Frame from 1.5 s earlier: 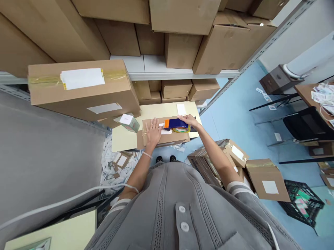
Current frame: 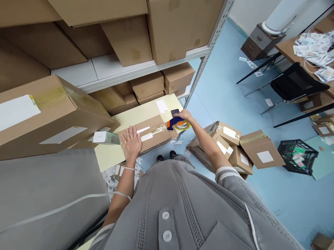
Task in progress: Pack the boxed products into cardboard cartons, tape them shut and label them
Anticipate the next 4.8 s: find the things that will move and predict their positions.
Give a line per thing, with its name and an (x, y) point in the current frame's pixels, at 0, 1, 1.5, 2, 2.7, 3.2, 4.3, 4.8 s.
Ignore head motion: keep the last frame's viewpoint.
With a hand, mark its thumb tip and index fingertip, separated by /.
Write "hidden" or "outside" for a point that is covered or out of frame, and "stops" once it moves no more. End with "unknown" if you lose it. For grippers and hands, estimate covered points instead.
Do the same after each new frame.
orange and blue tape dispenser: (177, 123) (87, 73) (89, 66) (92, 68) stops
small brown cardboard carton: (147, 135) (144, 137) (143, 137) (141, 137) (143, 136) (144, 137) (138, 123) (146, 130)
left hand: (138, 135)/(134, 126) (138, 135)/(134, 126) (137, 134)/(134, 126) (138, 134)/(133, 126) (130, 139)/(116, 139) (130, 139)/(127, 138) (81, 153)/(112, 138) (128, 152)/(122, 140)
right hand: (174, 115)/(179, 118) (85, 67)/(101, 73) (85, 69)/(91, 67) (161, 122)/(163, 114) (162, 126)/(163, 124) (159, 125)/(163, 126) (193, 119)/(180, 127) (178, 123)/(173, 125)

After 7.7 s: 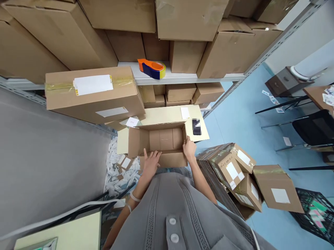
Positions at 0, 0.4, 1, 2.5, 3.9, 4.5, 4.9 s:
small brown cardboard carton: (162, 141) (154, 145) (149, 195) outside outside outside outside
left hand: (157, 162)/(162, 154) (147, 165)/(154, 164) (148, 231)/(145, 219) outside outside unknown
right hand: (186, 141)/(187, 139) (183, 151)/(185, 149) (174, 177)/(175, 173) outside outside outside outside

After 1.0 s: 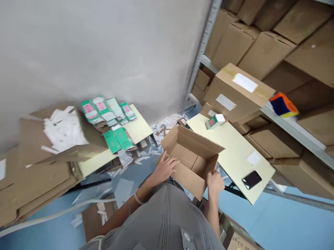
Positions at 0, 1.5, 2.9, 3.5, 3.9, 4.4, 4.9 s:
small brown cardboard carton: (190, 158) (132, 134) (127, 137) (127, 140) (124, 142) (144, 146) (192, 165)
bunch of white paper strips: hidden (36, 126) (115, 139) (116, 141) (115, 144) (141, 151) (186, 163)
small bunch of white paper strips: hidden hidden (58, 144) outside (89, 130) (138, 132) (189, 155)
left hand: (176, 169)/(180, 163) (44, 130)/(45, 124) (70, 140)/(69, 138) (13, 136)/(14, 133) (85, 129)/(91, 130) (134, 140)/(141, 126) (181, 149)/(187, 142)
right hand: (212, 173)/(212, 174) (144, 145)/(151, 147) (144, 146)/(150, 147) (144, 150)/(150, 149) (143, 151)/(149, 150) (164, 163)/(167, 163) (213, 194)/(213, 192)

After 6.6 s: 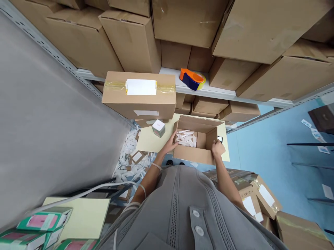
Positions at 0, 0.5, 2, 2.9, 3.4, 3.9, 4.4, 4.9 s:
green and white product box: (159, 128) (159, 128) (176, 130) (186, 136) (190, 140) (196, 138) stops
bunch of white paper strips: (186, 140) (185, 140) (191, 145) stops
left hand: (178, 143)/(177, 131) (172, 140)/(171, 131) (169, 131)/(160, 122) unknown
right hand: (215, 142)/(216, 143) (211, 144)/(213, 144) (197, 136)/(196, 131) unknown

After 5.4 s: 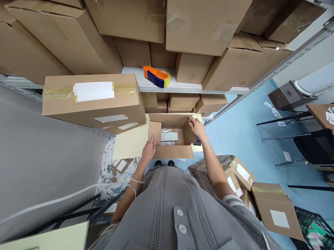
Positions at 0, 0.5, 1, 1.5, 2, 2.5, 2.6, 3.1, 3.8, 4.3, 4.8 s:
left hand: (155, 143)/(154, 135) (154, 144)/(155, 136) (150, 144)/(154, 138) (145, 151)/(150, 144) (149, 141)/(148, 142) (150, 139)/(146, 140) (150, 140)/(146, 141) (149, 140)/(147, 142) (149, 140)/(146, 137) (165, 139)/(165, 130) (164, 138)/(164, 129)
right hand: (190, 123)/(191, 116) (182, 130)/(181, 122) (197, 141)/(190, 136) (195, 152)/(190, 145) (190, 141)/(191, 142) (189, 139)/(193, 141) (189, 139)/(192, 141) (170, 120)/(171, 112) (167, 138)/(169, 129) (169, 129)/(169, 122) (155, 80)/(158, 75)

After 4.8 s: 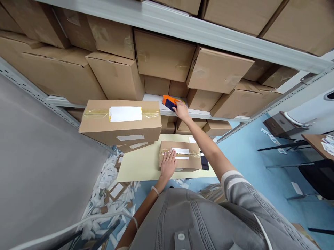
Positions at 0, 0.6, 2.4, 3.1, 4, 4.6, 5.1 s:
orange and blue tape dispenser: (173, 104) (180, 114) (193, 152) (181, 150) (181, 150) (191, 147) (218, 152)
left hand: (176, 161)/(177, 151) (176, 160)/(177, 150) (185, 153)/(184, 149) (159, 151)/(158, 149) (165, 146)/(163, 146) stops
right hand: (173, 107)/(175, 103) (183, 119)/(183, 118) (197, 143)/(203, 150) (186, 141)/(192, 149) (185, 141)/(191, 150) (194, 138)/(200, 147) (221, 147)/(224, 152)

